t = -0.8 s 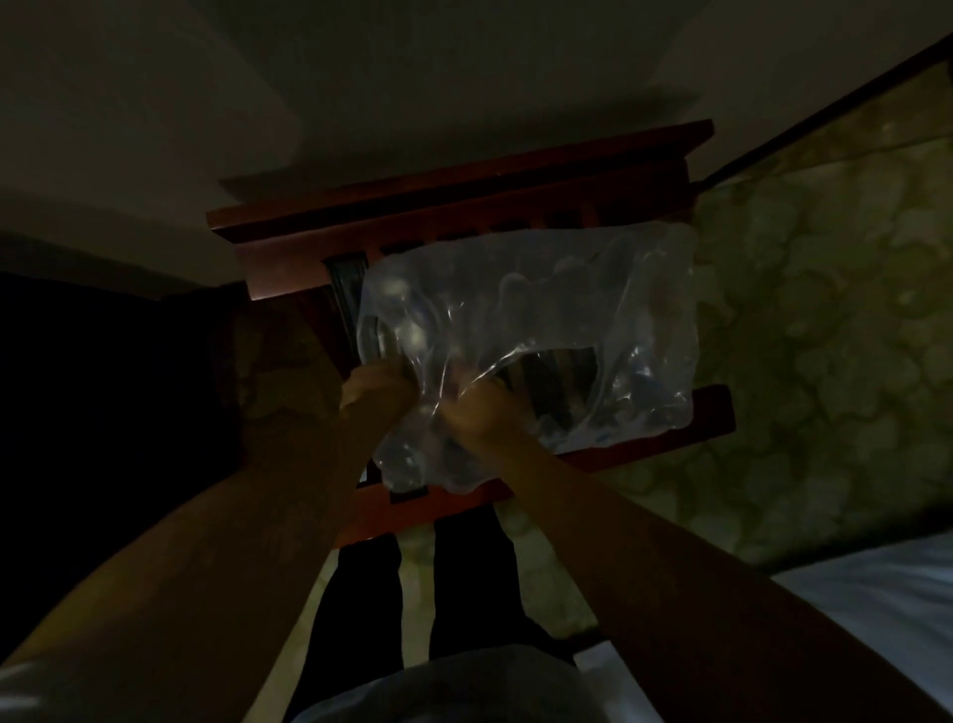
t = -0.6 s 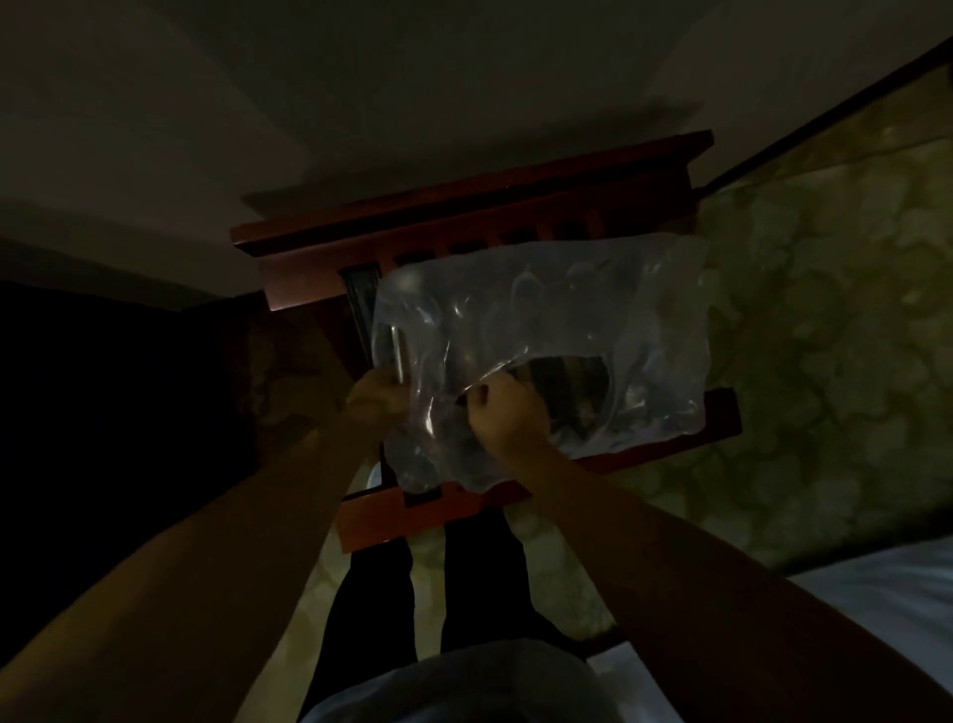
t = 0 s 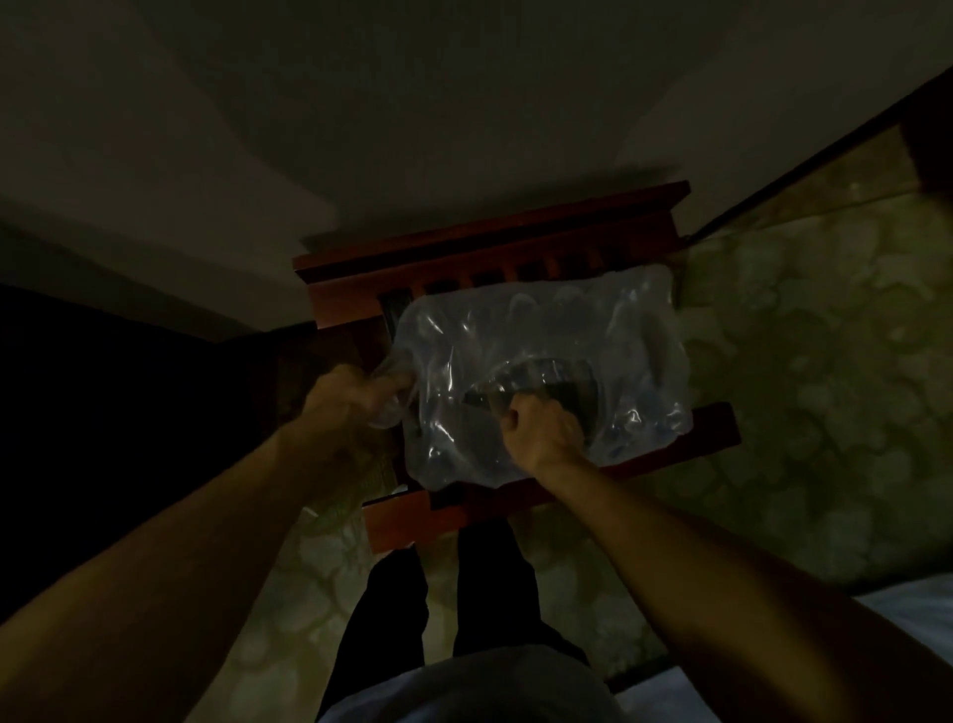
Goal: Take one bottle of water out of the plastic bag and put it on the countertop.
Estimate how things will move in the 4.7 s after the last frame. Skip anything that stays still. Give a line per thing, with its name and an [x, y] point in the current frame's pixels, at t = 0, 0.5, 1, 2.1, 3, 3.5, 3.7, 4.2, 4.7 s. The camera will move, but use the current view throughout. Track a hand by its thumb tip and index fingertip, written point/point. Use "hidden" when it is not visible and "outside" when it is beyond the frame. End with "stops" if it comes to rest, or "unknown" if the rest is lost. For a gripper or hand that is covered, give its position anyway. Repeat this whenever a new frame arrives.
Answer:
clear water bottle with white cap: [392, 391] [312, 399] [316, 269] hidden hidden hidden hidden hidden hidden
left hand: [411, 370]/[391, 396] [356, 356]/[303, 395] [263, 255]/[314, 314] unknown
right hand: [507, 407]/[512, 420] [510, 410]/[523, 421] [339, 199]/[333, 255] unknown

